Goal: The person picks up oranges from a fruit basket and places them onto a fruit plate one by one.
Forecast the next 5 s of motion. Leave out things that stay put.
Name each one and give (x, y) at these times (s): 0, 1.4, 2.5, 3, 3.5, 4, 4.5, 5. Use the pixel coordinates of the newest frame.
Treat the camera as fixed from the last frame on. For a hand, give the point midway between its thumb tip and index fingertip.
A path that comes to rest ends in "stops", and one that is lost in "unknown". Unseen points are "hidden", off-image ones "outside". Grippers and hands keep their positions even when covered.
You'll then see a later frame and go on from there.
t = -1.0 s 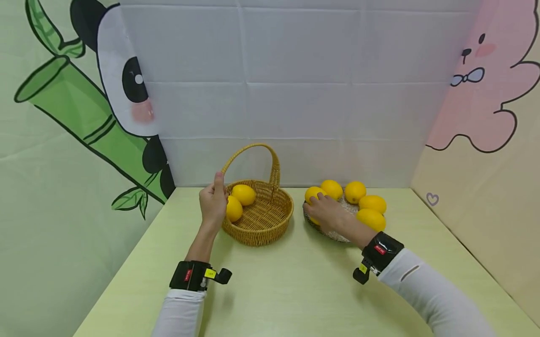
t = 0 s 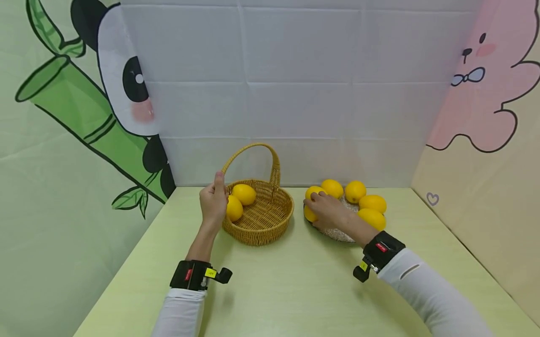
right hand: (301, 213) (294, 198) (235, 204) (217, 207) (215, 212) (219, 218) (218, 216) (230, 205)

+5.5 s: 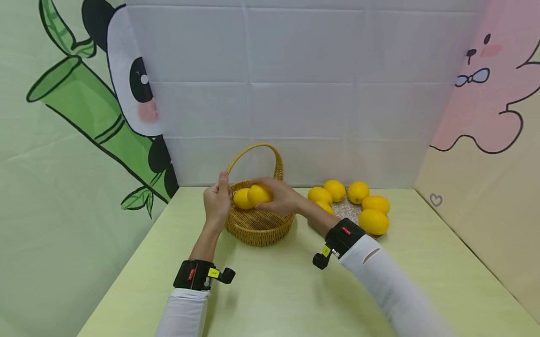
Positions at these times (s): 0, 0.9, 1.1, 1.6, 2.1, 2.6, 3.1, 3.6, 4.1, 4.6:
yellow citrus fruit: (260, 196) (301, 203) (317, 207) (339, 213) (342, 219) (342, 222) (342, 223) (344, 223) (353, 225) (353, 225)
right hand: (246, 194) (286, 202) (301, 206) (324, 213) (330, 215) (331, 225) (331, 223) (330, 219) (334, 208) (323, 200)

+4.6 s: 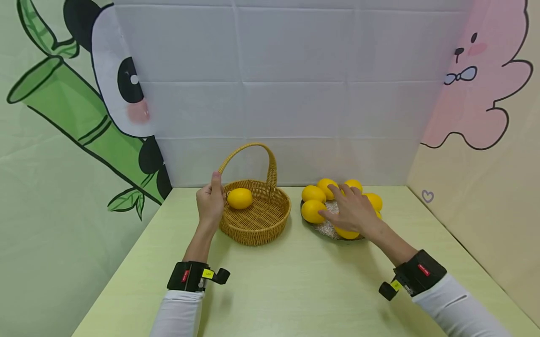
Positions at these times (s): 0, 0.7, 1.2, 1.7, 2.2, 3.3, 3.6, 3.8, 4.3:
right hand: (317, 199) (295, 198) (256, 195) (243, 196) (227, 195) (225, 198) (227, 197) (229, 197) (230, 200)

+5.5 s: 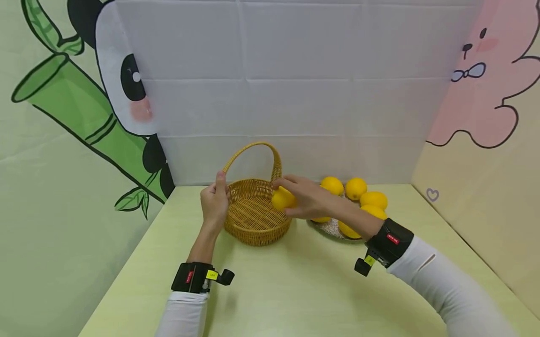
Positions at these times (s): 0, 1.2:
yellow citrus fruit: (284, 198) (342, 189)
right hand: (272, 199) (331, 190)

